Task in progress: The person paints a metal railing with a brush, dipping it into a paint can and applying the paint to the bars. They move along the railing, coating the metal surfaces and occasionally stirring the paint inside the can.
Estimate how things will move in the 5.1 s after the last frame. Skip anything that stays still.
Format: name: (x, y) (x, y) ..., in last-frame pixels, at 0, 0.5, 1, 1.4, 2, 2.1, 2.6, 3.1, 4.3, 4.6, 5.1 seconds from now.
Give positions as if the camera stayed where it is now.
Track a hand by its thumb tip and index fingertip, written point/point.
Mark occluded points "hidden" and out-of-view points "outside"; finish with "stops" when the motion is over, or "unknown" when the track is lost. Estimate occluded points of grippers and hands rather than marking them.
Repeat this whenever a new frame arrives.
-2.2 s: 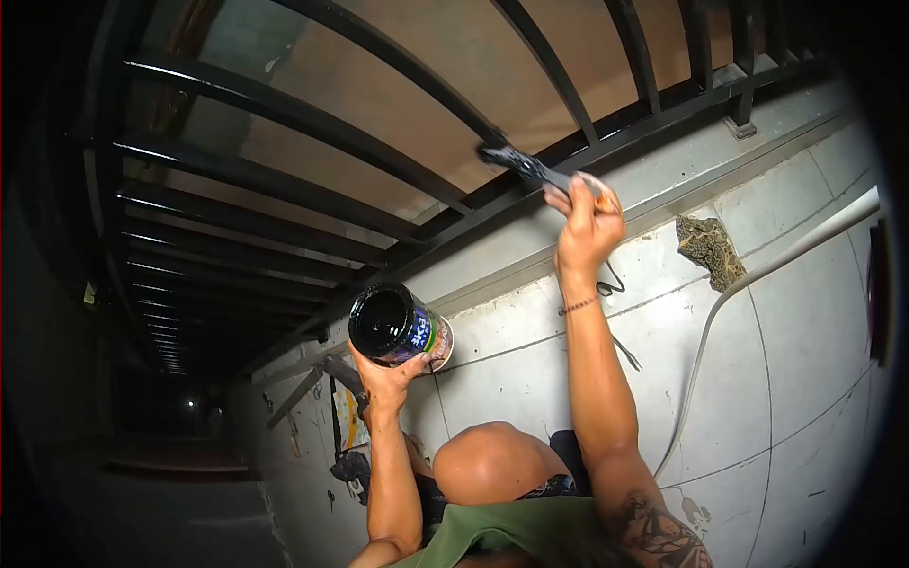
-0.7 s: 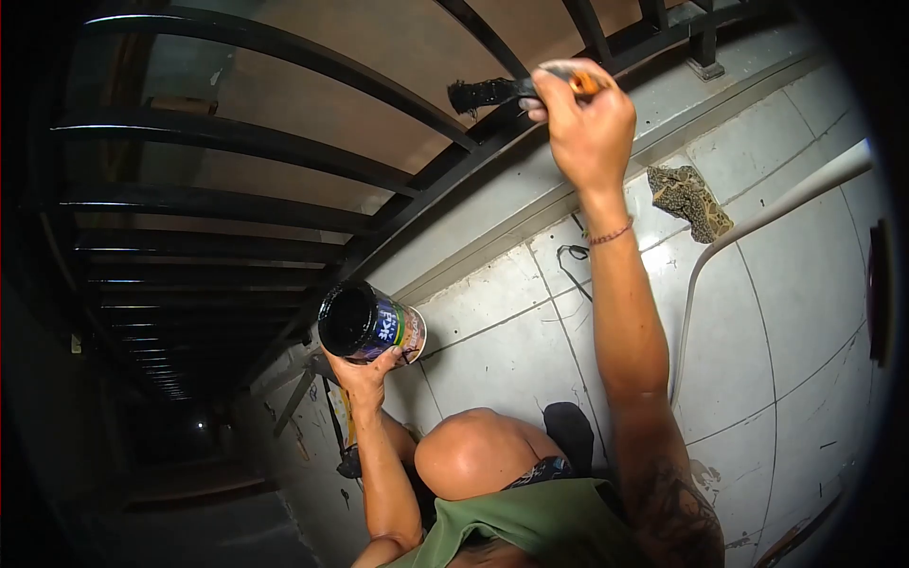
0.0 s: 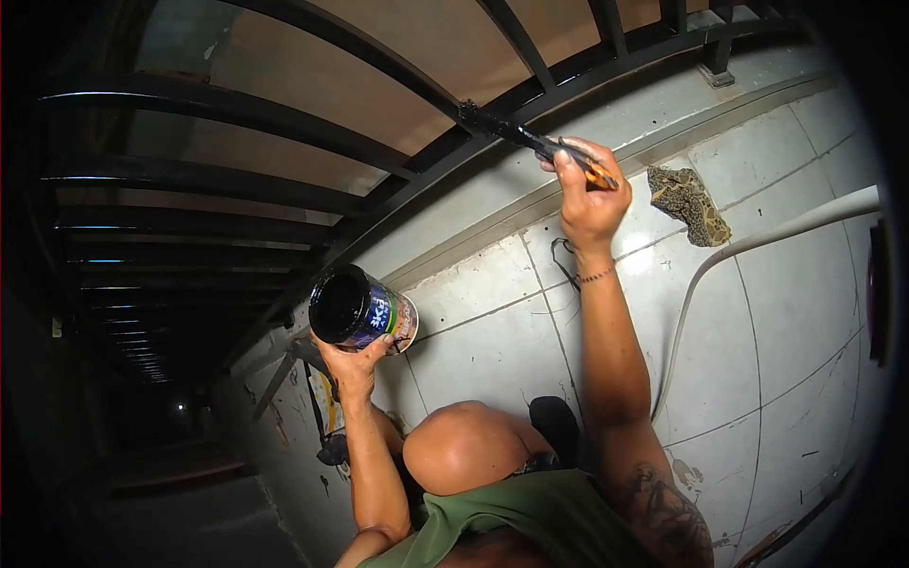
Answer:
open can of black paint: (361, 311) (363, 312) (402, 301) (447, 304) (404, 286) (408, 272) (338, 287) (305, 306) (304, 300) stops
paintbrush with orange handle: (540, 145) (548, 160) (448, 119) (114, 36) (329, 133) (355, 64) hidden hidden hidden hidden hidden
left hand: (388, 336)/(335, 304) (395, 337)/(338, 305) (428, 334)/(378, 295) (462, 343)/(425, 288) (426, 337)/(384, 267) (433, 323)/(383, 253) (371, 379)/(307, 254) (343, 412)/(289, 272) (357, 374)/(279, 277) (357, 388)/(280, 289) (357, 377)/(285, 283)
right hand: (557, 152)/(562, 144) (555, 167)/(566, 153) (453, 131)/(444, 119) (138, 14)/(101, 54) (366, 145)/(308, 142) (368, 63)/(347, 24) unknown

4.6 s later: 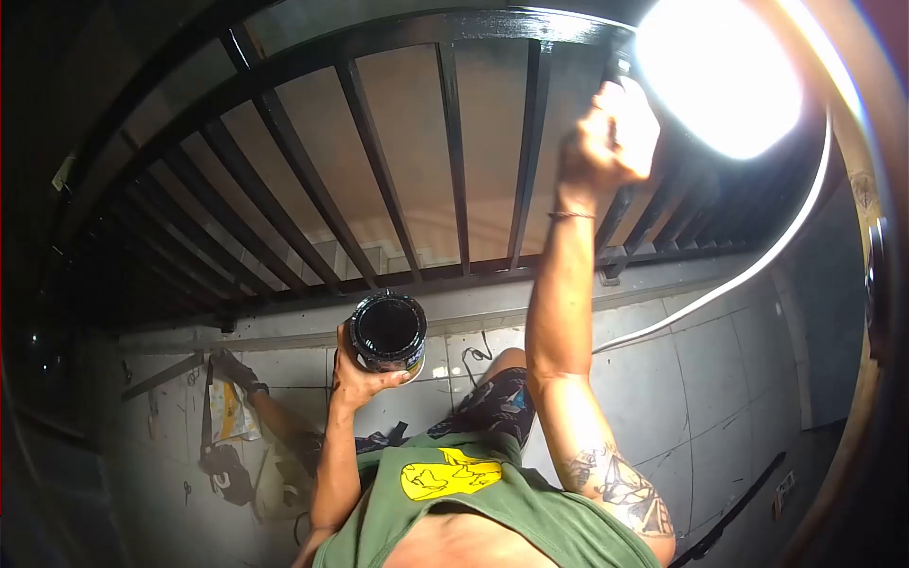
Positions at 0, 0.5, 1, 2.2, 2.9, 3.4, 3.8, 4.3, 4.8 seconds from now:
open can of black paint: (388, 335) (388, 332) (396, 338) (396, 343) (389, 356) (402, 364) (406, 365) (409, 365) (399, 360)
paintbrush with orange handle: (619, 82) (664, 151) (617, 186) (552, 136) (552, 164) (552, 179) (565, 116) (550, 84) (562, 79)
left hand: (410, 381)/(367, 321) (410, 376)/(370, 319) (413, 382)/(376, 324) (408, 382)/(379, 332) (395, 392)/(374, 350) (405, 402)/(386, 355) (409, 401)/(391, 352) (413, 403)/(394, 353) (406, 397)/(387, 349)
right hand: (610, 109)/(620, 98) (666, 156)/(671, 152) (634, 202)/(629, 199) (538, 119)/(547, 108) (541, 183)/(539, 174) (551, 202)/(544, 192) (565, 132)/(547, 116) (547, 131)/(529, 95) (554, 125)/(544, 103)

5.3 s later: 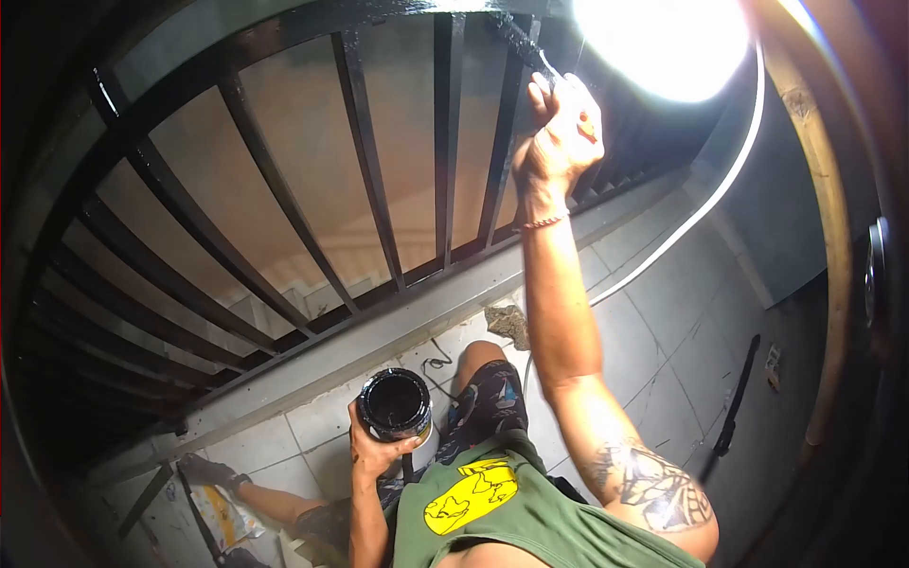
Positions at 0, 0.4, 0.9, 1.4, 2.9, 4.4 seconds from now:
open can of black paint: (395, 408) (386, 409) (371, 408) (370, 409) (378, 403) (376, 397)
paintbrush with orange handle: (547, 74) (507, 88) (518, 88) (533, 105) (500, 198) (527, 271)
left hand: (422, 441)/(375, 396) (417, 442)/(364, 400) (402, 435)/(342, 397) (402, 436)/(342, 398) (409, 431)/(349, 390) (409, 427)/(348, 385)
right hand: (566, 88)/(569, 78) (532, 107)/(524, 95) (537, 94)/(526, 92) (555, 113)/(543, 111) (520, 188)/(510, 192) (544, 271)/(540, 267)

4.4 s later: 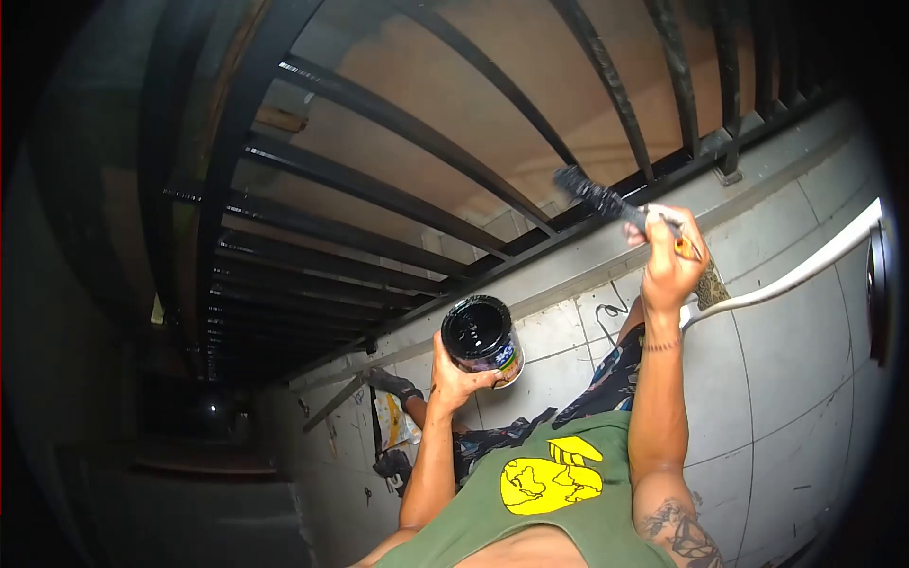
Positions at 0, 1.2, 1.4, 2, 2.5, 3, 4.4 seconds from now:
open can of black paint: (481, 339) (490, 296) (490, 286) (488, 300) (480, 297) (456, 306) (422, 336)
paintbrush with orange handle: (629, 214) (520, 271) (530, 252) (512, 301) (510, 310) (465, 121) (387, 75)
left hand: (502, 375)/(460, 323) (528, 338)/(465, 285) (526, 330)/(459, 276) (515, 352)/(464, 284) (506, 339)/(454, 284) (491, 335)/(431, 300) (451, 350)/(404, 327)
right hand: (653, 215)/(648, 209) (523, 281)/(523, 270) (527, 262)/(530, 254) (524, 316)/(504, 300) (516, 317)/(504, 301) (523, 128)/(509, 125) (429, 68)/(416, 77)

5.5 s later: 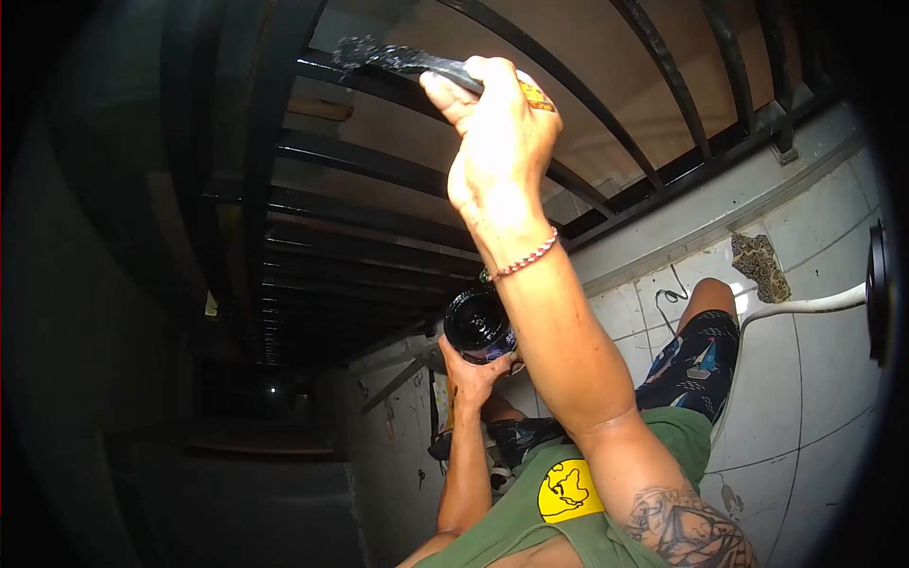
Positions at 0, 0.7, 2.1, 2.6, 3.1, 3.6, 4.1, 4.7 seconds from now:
paintbrush with orange handle: (443, 68) (443, 30) (423, 31) (426, 33) (408, 37) (431, 26) (434, 20) (405, 89)
left hand: (513, 348)/(462, 323) (510, 354)/(460, 324) (508, 353)/(461, 325) (504, 354)/(459, 327) (506, 353)/(458, 326) (505, 356)/(456, 329) (502, 356)/(447, 329) (497, 359)/(449, 334)
right hand: (483, 59)/(465, 67) (487, 26)/(476, 33) (454, 4)/(443, 15) (461, 7)/(449, 15) (439, 19)/(428, 31) (472, 18)/(462, 30) (479, 23)/(462, 28) (454, 83)/(443, 91)

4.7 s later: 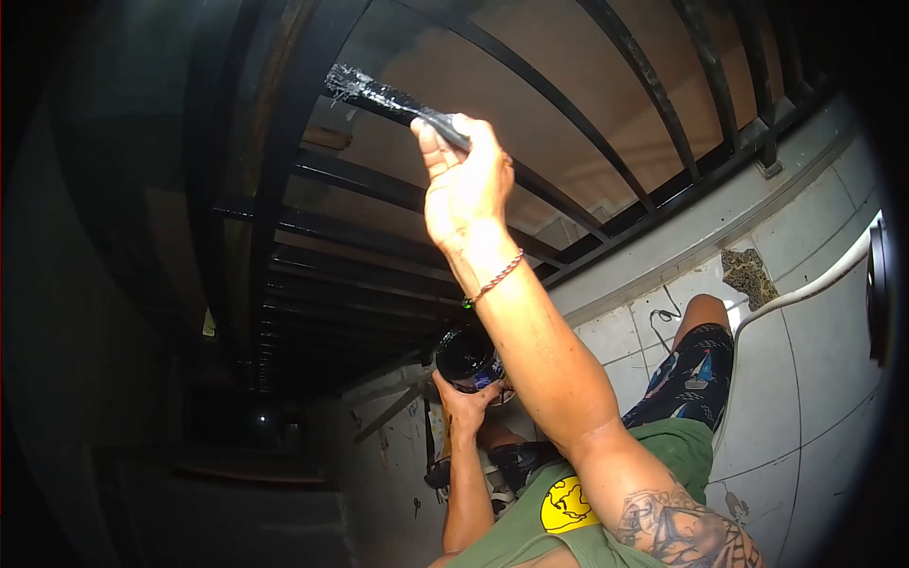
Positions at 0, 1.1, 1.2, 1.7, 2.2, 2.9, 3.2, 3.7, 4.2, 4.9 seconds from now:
open can of black paint: (472, 359) (498, 351) (499, 351) (503, 351) (504, 350) (500, 354) (506, 353) stops
paintbrush with orange handle: (422, 116) (396, 80) (392, 60) (428, 86) (432, 100) (543, 160) (385, 101) (554, 127) (588, 21) outside
left hand: (498, 380)/(451, 358) (525, 381)/(483, 347) (527, 380)/(485, 347) (528, 378)/(487, 347) (530, 375)/(488, 345) (523, 379)/(489, 349) (531, 379)/(491, 351) (528, 377)/(491, 347) (532, 376)/(493, 345) (533, 375)/(487, 341)
right hand: (467, 112)/(456, 120) (433, 113)/(389, 100) (442, 109)/(415, 96) (468, 135)/(454, 121) (465, 152)/(452, 135) (566, 194)/(554, 183) (433, 116)/(397, 120) (596, 175)/(549, 150) (634, 68)/(584, 39) outside

